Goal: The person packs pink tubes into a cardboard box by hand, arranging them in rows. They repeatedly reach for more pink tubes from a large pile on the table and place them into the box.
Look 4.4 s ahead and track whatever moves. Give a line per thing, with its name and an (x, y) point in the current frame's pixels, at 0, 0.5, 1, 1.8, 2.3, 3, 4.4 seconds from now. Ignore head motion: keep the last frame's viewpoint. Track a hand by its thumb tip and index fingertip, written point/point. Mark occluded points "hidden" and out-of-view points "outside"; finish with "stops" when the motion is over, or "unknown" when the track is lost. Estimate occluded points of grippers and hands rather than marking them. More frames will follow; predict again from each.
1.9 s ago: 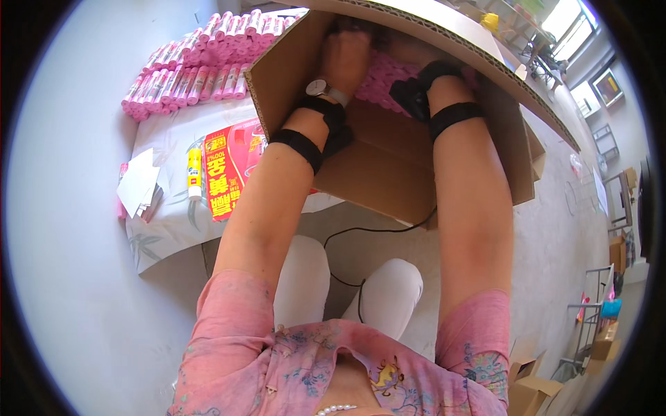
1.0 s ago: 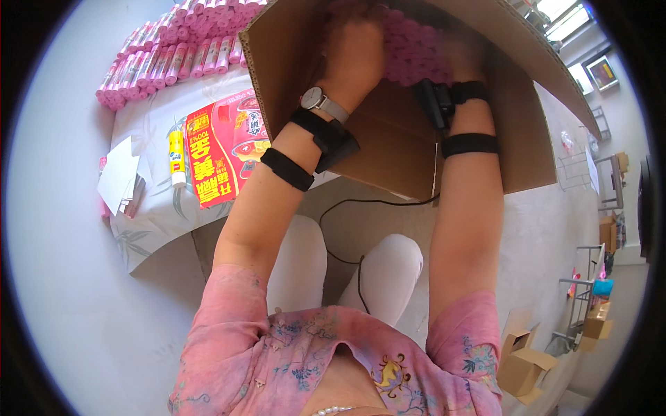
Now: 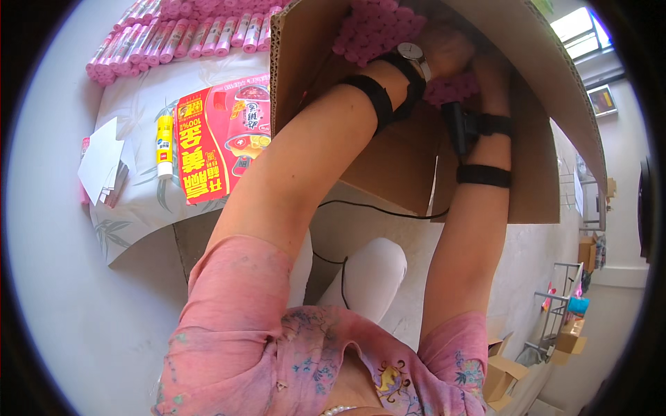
left hand: (460, 59)/(460, 57) (458, 58)/(455, 59) (470, 65)/(474, 65) (464, 69)/(454, 57) outside (427, 3)/outside (435, 134)/(436, 103)
right hand: (475, 56)/(478, 53) (476, 50)/(483, 41) (475, 58)/(482, 56) (465, 48)/(468, 48) (465, 53)/(465, 56) (441, 49)/(437, 27) (454, 39)/(455, 15)

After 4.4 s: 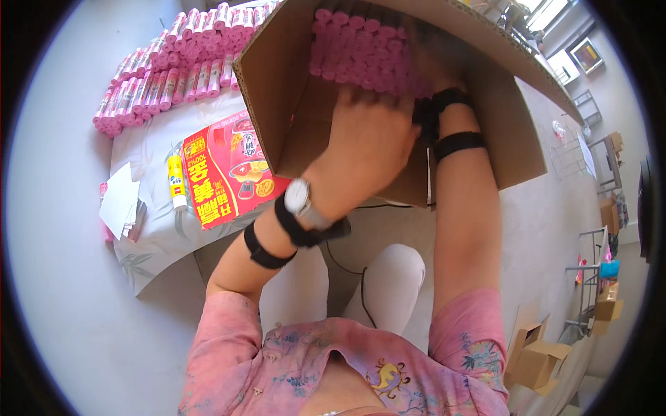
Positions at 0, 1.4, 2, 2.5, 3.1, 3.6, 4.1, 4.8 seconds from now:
left hand: (410, 128)/(404, 100) (400, 257)/(414, 222) (396, 264)/(410, 234) (375, 274)/(378, 259) (371, 263)/(372, 253) (369, 261)/(371, 249) (368, 259)/(372, 245) (181, 88)/(182, 82)
right hand: (414, 37)/(409, 14) (419, 28)/(429, 28) (422, 37)/(430, 34) (383, 76)/(414, 53) (396, 70)/(430, 53) (363, 68)/(391, 42) (329, 64)/(354, 37) (355, 94)/(360, 69)

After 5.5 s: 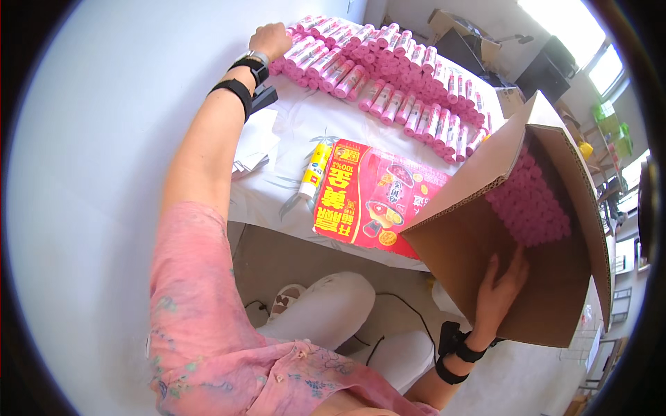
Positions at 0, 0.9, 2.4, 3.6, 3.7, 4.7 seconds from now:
pair of pink tubes: hidden hidden (297, 43) (303, 43) (300, 42) (372, 185)
pair of pink tubes: hidden hidden (293, 37) (296, 36) (294, 36) (364, 171)
left hand: (294, 41)/(285, 33) (294, 54)/(292, 37) (288, 51)/(290, 39) (293, 41)/(294, 37) (291, 41)/(292, 37) (358, 204)/(370, 178)
right hand: (500, 260)/(522, 244) (492, 265)/(516, 249) (483, 263)/(499, 248) (482, 268)/(497, 254) (482, 268)/(497, 253) (421, 257)/(437, 232)

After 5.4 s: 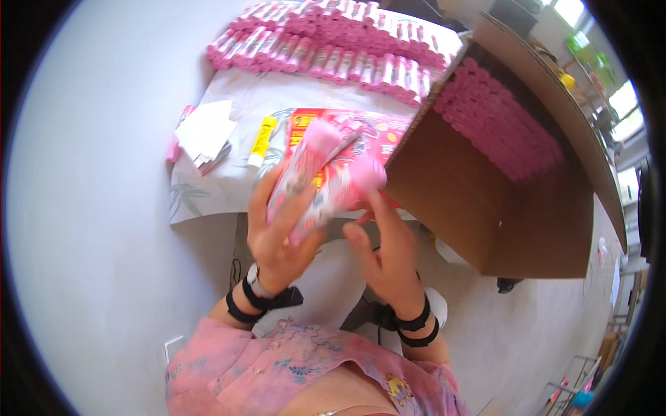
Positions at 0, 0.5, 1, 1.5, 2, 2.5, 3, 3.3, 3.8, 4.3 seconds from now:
pair of pink tubes: (321, 184) (474, 199) (498, 191) (546, 155) hidden hidden hidden hidden hidden hidden
left hand: (318, 215)/(310, 186) (451, 234)/(479, 201) (466, 215)/(500, 207) (541, 156)/(561, 141) (542, 135)/(548, 126) (558, 134)/(565, 124) (560, 127)/(567, 109) (553, 124)/(561, 100) (544, 124)/(560, 117) (550, 130)/(561, 122)
right hand: (344, 232)/(360, 187) (486, 211)/(474, 184) (511, 190)/(495, 168) (546, 198)/(523, 161) (498, 226)/(482, 201) (503, 234)/(491, 208) (502, 230)/(492, 206) (502, 231)/(491, 205) (498, 230)/(491, 205) (487, 227)/(487, 202)

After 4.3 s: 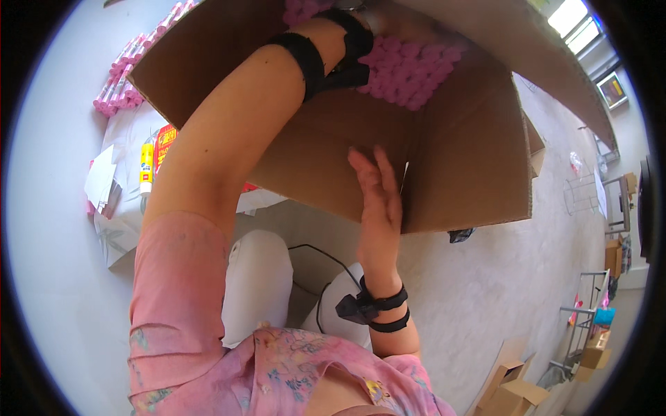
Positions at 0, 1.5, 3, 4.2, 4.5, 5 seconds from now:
left hand: (446, 40)/(459, 26) (460, 72)/(470, 41) (454, 63)/(461, 36) (452, 55)/(458, 35) (457, 48)/(460, 30) (363, 250)/(385, 220)
right hand: (377, 180)/(377, 150) (360, 176)/(368, 146) (356, 170)/(364, 145) (359, 171)/(363, 144) (364, 169)/(367, 146) (357, 189)/(372, 158)

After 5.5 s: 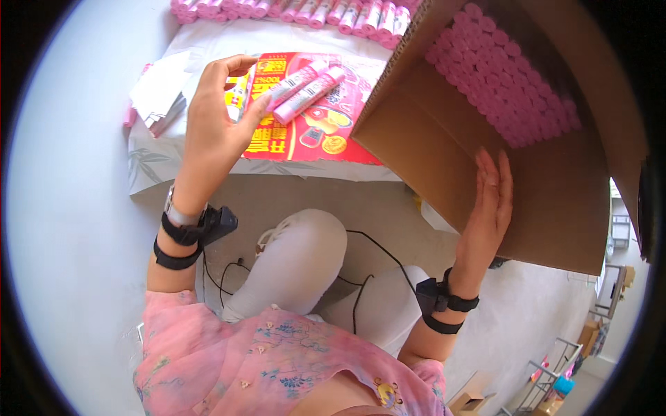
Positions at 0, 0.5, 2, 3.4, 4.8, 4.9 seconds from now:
pair of pink tubes: (302, 90) (302, 90) (546, 86) hidden hidden hidden
left hand: (274, 102)/(261, 70) (308, 108)/(282, 61) (533, 89)/(559, 83) (561, 88)/(563, 75) (544, 77)/(546, 71) (545, 96)/(550, 87)
right hand: (494, 177)/(498, 153) (487, 167)/(500, 143) (466, 185)/(483, 162) (516, 173)/(540, 156) (544, 82)/(546, 75) (541, 93)/(544, 88)

